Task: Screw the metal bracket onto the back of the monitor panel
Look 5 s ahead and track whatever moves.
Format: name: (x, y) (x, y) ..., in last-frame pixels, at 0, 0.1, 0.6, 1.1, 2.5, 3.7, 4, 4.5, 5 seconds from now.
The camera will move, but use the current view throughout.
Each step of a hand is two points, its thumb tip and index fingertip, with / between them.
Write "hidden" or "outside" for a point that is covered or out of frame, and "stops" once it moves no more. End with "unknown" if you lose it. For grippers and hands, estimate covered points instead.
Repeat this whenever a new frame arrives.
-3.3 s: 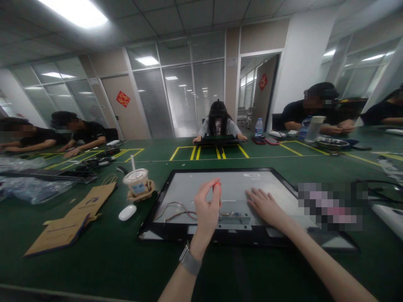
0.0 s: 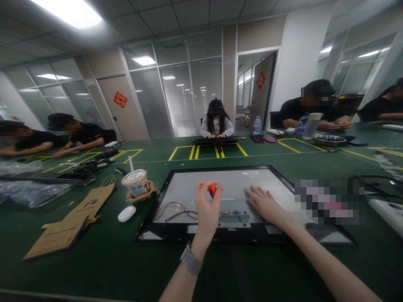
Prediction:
left hand: (220, 186)/(219, 185) (220, 185)/(218, 187) (208, 184)/(214, 182) (212, 184)/(217, 181) (208, 183)/(216, 180) (209, 184)/(216, 178) (212, 184)/(218, 177) (218, 185)/(219, 182) (212, 184)/(217, 181)

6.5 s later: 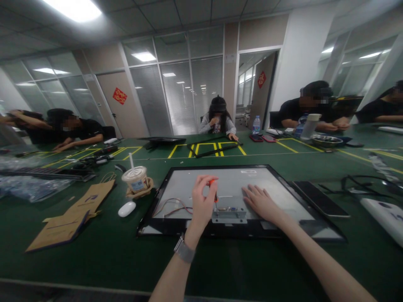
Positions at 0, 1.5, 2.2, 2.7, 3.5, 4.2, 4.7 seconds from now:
orange and black screwdriver: (215, 196) (213, 191) (215, 195) (214, 194) (213, 187) (215, 189) (216, 190)
left hand: (214, 181)/(218, 180) (217, 183)/(218, 182) (211, 183)/(218, 177) (211, 182)/(217, 176) (214, 182)/(218, 175) (218, 183)/(220, 179) (222, 185)/(222, 180)

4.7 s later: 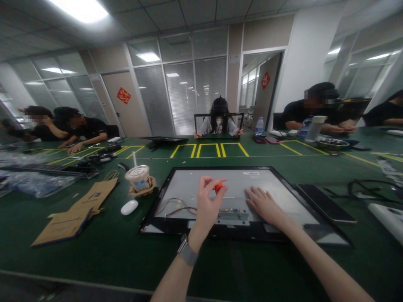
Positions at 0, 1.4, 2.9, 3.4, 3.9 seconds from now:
left hand: (224, 186)/(225, 181) (213, 182)/(221, 178) (218, 184)/(222, 180) (219, 184)/(222, 182) (221, 185)/(222, 178)

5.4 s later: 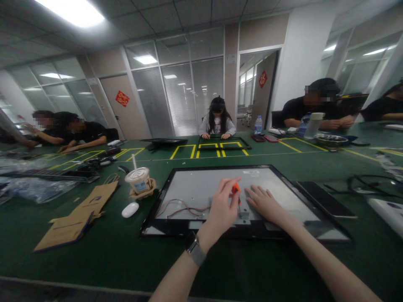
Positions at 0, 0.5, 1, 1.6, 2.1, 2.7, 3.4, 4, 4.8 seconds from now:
left hand: (237, 192)/(242, 179) (229, 182)/(235, 175) (232, 185)/(236, 178) (242, 190)/(244, 184) (239, 189)/(242, 183) (239, 190)/(242, 185) (237, 191)/(242, 179) (235, 189)/(242, 179) (238, 189)/(239, 183)

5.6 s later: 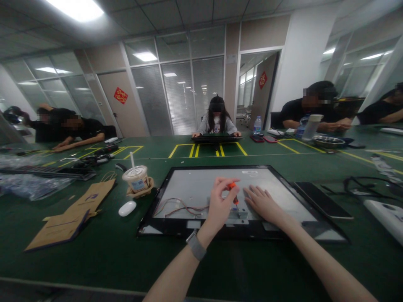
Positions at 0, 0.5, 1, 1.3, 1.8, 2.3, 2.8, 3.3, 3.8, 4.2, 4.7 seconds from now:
left hand: (236, 186)/(239, 182) (233, 185)/(238, 178) (235, 187)/(239, 181) (230, 186)/(237, 179) (229, 187)/(237, 180) (229, 185)/(235, 178) (228, 183)/(232, 175) (228, 184)/(233, 175) (227, 181)/(232, 174) (229, 181)/(233, 174) (233, 184)/(235, 180)

